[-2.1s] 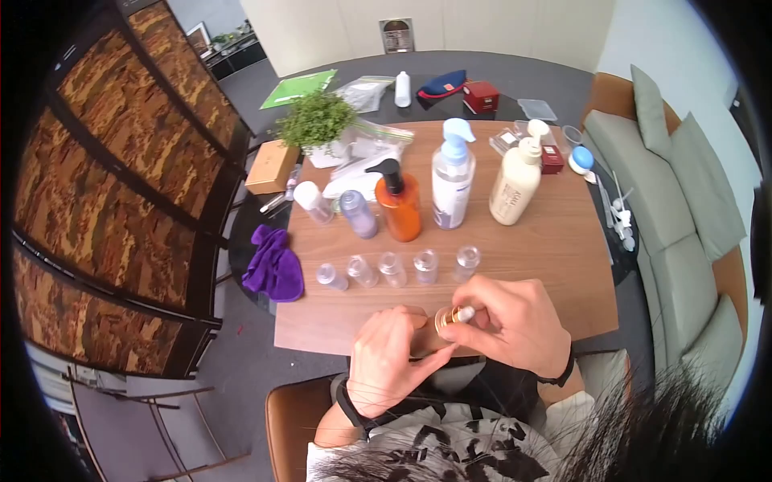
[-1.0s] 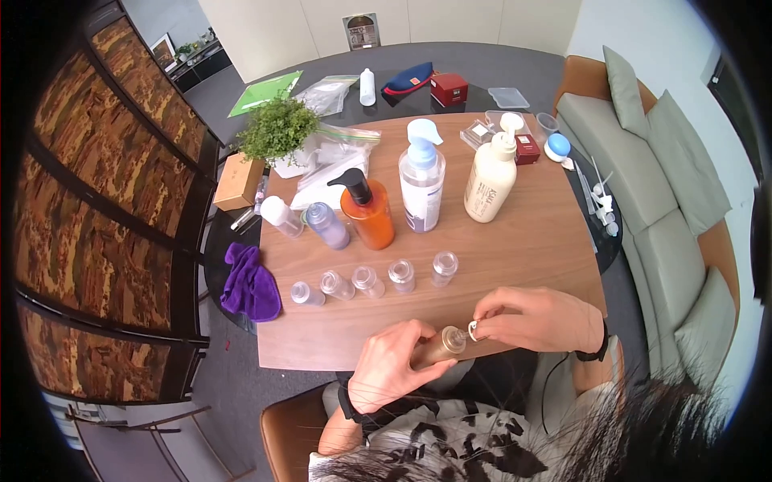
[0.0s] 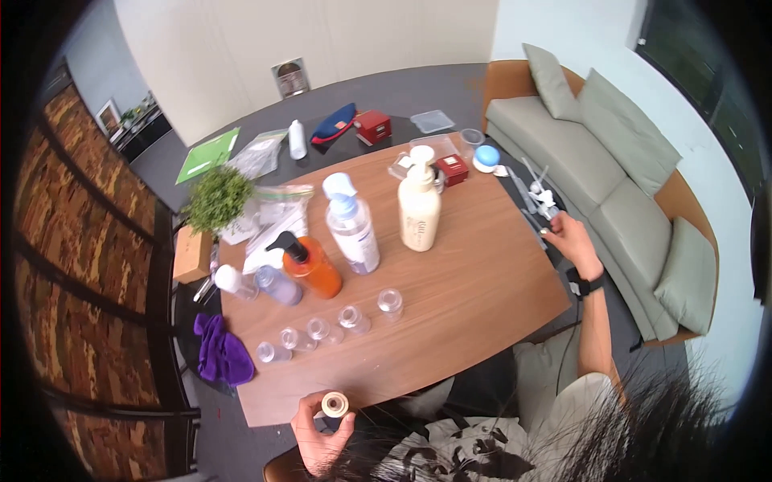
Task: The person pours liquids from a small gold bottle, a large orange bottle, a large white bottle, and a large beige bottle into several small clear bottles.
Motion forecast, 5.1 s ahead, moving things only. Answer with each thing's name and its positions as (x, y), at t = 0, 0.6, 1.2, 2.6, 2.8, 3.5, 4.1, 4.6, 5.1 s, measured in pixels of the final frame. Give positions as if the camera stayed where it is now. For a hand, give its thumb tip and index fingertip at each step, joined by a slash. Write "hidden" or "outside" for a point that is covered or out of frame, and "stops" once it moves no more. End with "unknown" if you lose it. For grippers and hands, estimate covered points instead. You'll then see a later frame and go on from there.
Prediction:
small gold bottle: (333, 407) (368, 397) (392, 380) (414, 370) (416, 370) (429, 368) (457, 359) (470, 361) (458, 376)
small clear bottle: (274, 353) (274, 353) (274, 353) (376, 397) (378, 398) (302, 392) (262, 353) stops
small clear bottle: (298, 340) (298, 340) (298, 340) (298, 340) (298, 340) (298, 340) (298, 340) (298, 340) (311, 393)
left hand: (356, 415)/(330, 399) (388, 406)/(358, 384) (283, 356)/(253, 340) (394, 409)/(370, 380) (395, 407)/(372, 378) (325, 392)/(300, 376) (277, 355)/(253, 340) (297, 356)/(277, 324) (318, 414)/(283, 390)
right hand: (546, 233)/(556, 225) (386, 413)/(371, 379) (394, 405)/(388, 367) (435, 382)/(403, 359) (439, 382)/(406, 359) (428, 390)/(420, 356) (451, 382)/(447, 347) (460, 386)/(461, 348) (457, 402)/(448, 365)

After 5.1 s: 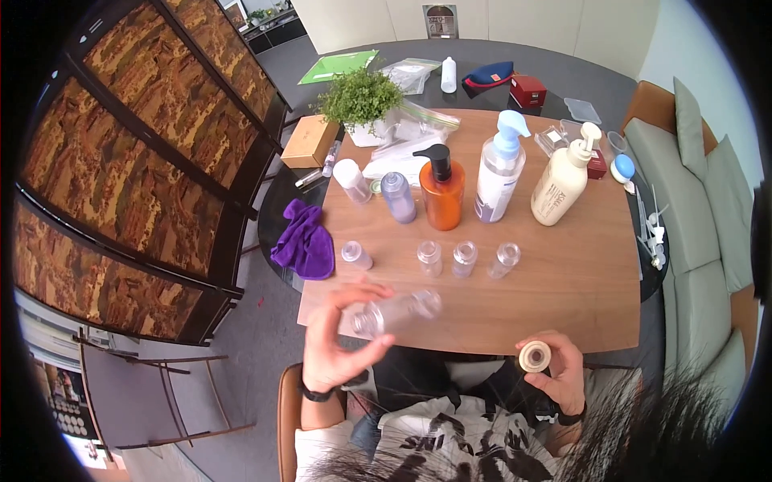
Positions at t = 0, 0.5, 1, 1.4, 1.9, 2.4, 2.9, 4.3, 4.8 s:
small gold bottle: (534, 357) (510, 351) (517, 341) (517, 343) (507, 346) (530, 363) (536, 361) (515, 347) (516, 344)
small clear bottle: (396, 313) (456, 351) (468, 354) (468, 355) (429, 333) (387, 243) stops
small clear bottle: (429, 258) (429, 258) (429, 258) (429, 258) (429, 258) (429, 258) (429, 258) (465, 351) (468, 354)
left hand: (395, 337)/(375, 298) (466, 369)/(462, 333) (469, 367)/(470, 337) (469, 369)/(470, 338) (434, 351)/(425, 316) (387, 254)/(386, 216) (413, 270)/(416, 226) (466, 365)/(476, 333) (468, 369)/(479, 338)
right hand: (520, 382)/(531, 342) (509, 371)/(515, 332) (530, 356)/(517, 330) (529, 358)/(516, 330) (494, 369)/(507, 333) (515, 385)/(531, 349) (519, 383)/(538, 346) (518, 366)/(520, 331) (530, 358)/(515, 335)

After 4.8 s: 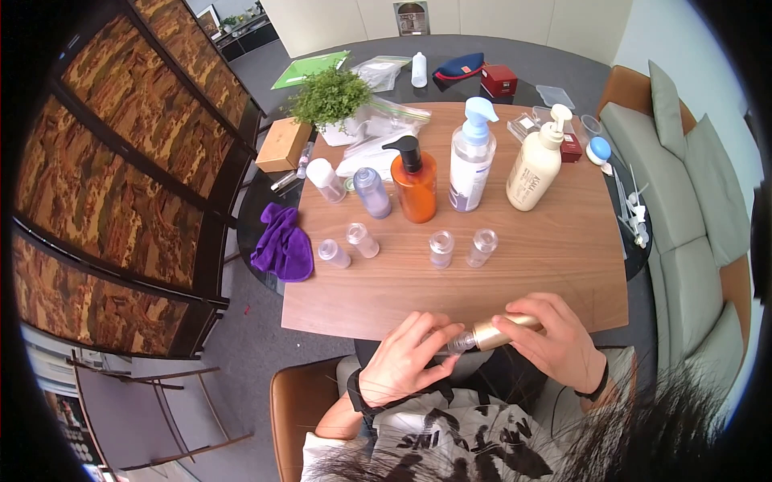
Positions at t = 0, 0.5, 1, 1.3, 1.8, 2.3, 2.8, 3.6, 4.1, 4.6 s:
small gold bottle: (501, 330) (488, 340) (520, 353) (535, 354) (538, 352) (542, 354) (518, 341) (524, 331) (512, 339) (537, 348)
small clear bottle: (454, 345) (451, 347) (397, 242) (405, 238) stops
small clear bottle: (442, 248) (442, 248) (442, 248) (442, 248) (442, 248) (456, 285) (460, 341) (470, 346) (471, 336) (436, 234)
left hand: (454, 359)/(462, 327) (455, 362)/(459, 330) (403, 255)/(399, 217) (399, 242)/(399, 207) (433, 265)/(440, 224) (445, 304)/(447, 270) (472, 355)/(474, 319) (471, 360)/(480, 326) (467, 353)/(480, 318) (438, 245)/(443, 217)
right hand: (516, 343)/(498, 321) (495, 355)/(494, 322) (509, 372)/(522, 338) (521, 376)/(537, 339) (523, 374)/(538, 336) (525, 376)/(542, 337) (515, 360)/(528, 323) (536, 345)/(519, 326) (508, 359)/(519, 322) (524, 371)/(542, 335)

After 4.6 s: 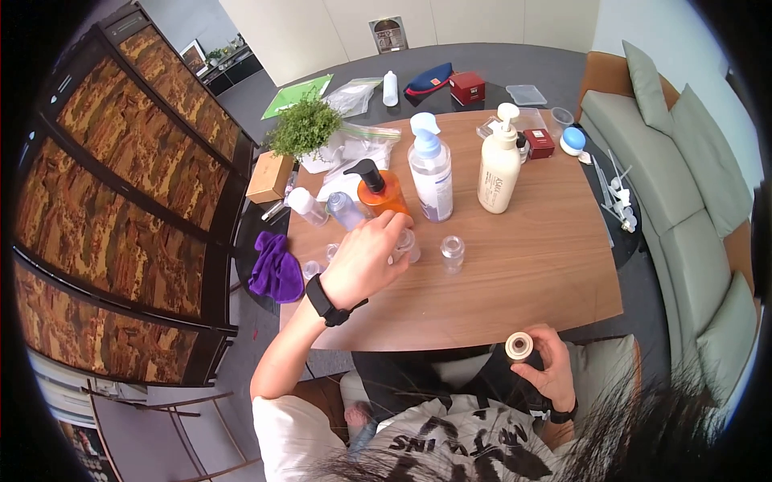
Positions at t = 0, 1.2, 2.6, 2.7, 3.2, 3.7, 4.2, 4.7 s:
small gold bottle: (520, 347) (528, 346) (485, 329) (485, 328) (484, 340) (524, 343) (522, 342) (517, 343)
small clear bottle: (452, 253) (467, 293) (440, 349) (440, 348) (450, 354) (445, 251) (436, 246) (436, 245)
left hand: (406, 257)/(408, 229) (463, 313)/(467, 273) (451, 363)/(445, 331) (449, 363)/(443, 329) (454, 370)/(452, 335) (439, 267)/(447, 231) (431, 252)/(439, 218) (430, 252)/(436, 221)
right hand: (508, 370)/(524, 334) (516, 369)/(530, 331) (504, 334)/(480, 324) (504, 332)/(478, 323) (488, 358)/(490, 322) (515, 363)/(528, 329) (512, 362)/(525, 330) (508, 363)/(521, 330)

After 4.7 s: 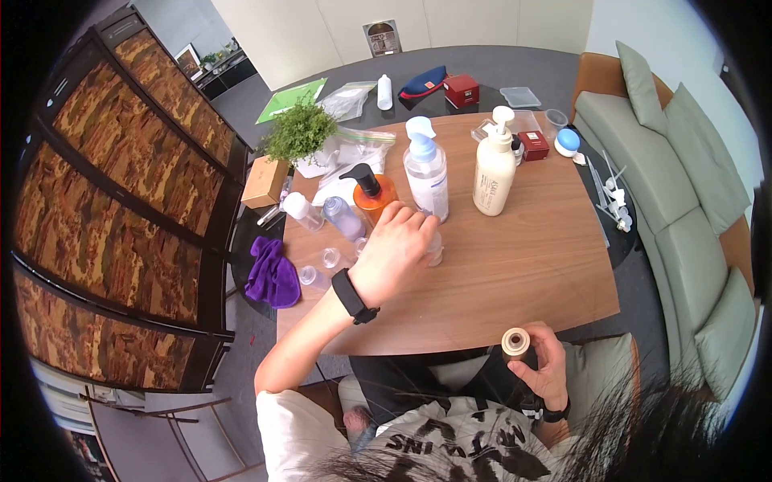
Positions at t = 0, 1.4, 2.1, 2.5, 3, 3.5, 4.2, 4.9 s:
small gold bottle: (515, 345) (477, 337) (478, 337) (481, 336) (483, 337) (483, 336) (499, 338) (505, 336)
small clear bottle: (433, 248) (434, 332) (435, 333) (437, 329) (430, 322) (422, 316) (462, 257) (442, 243)
left hand: (427, 256)/(433, 224) (431, 351)/(441, 320) (419, 345)/(447, 320) (420, 343)/(454, 318) (429, 347)/(463, 319) (442, 348)/(466, 321) (448, 272)/(455, 242) (404, 261)/(411, 220)
right hand: (506, 364)/(519, 332) (472, 358)/(482, 323) (468, 357)/(480, 323) (471, 356)/(483, 321) (472, 356)/(486, 322) (473, 353)/(485, 320) (490, 360)/(507, 323) (495, 358)/(514, 321)

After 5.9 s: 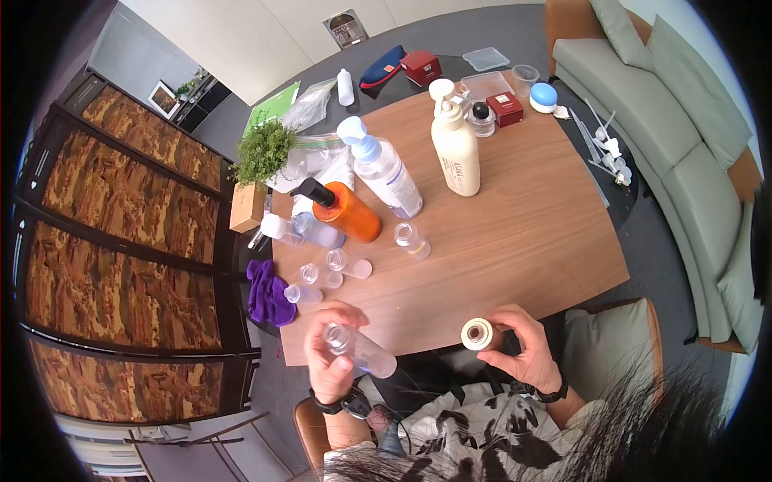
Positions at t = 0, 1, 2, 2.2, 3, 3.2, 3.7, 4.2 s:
small gold bottle: (481, 335) (461, 340) (463, 340) (463, 341) (455, 343) (461, 345) (467, 345) (481, 343)
small clear bottle: (359, 349) (410, 340) (405, 337) (404, 337) (378, 338) (409, 341) (381, 291) (381, 253)
left hand: (351, 366)/(344, 318) (412, 358)/(409, 331) (402, 364)/(426, 331) (401, 366)/(426, 332) (400, 371)/(422, 343) (406, 362)/(425, 335) (381, 310)/(380, 274) (375, 264)/(375, 231)
right hand: (475, 361)/(487, 318) (458, 359)/(462, 323) (458, 359)/(465, 324) (458, 359)/(464, 324) (453, 361)/(456, 327) (455, 367)/(462, 329) (465, 368)/(473, 330) (475, 366)/(488, 327)

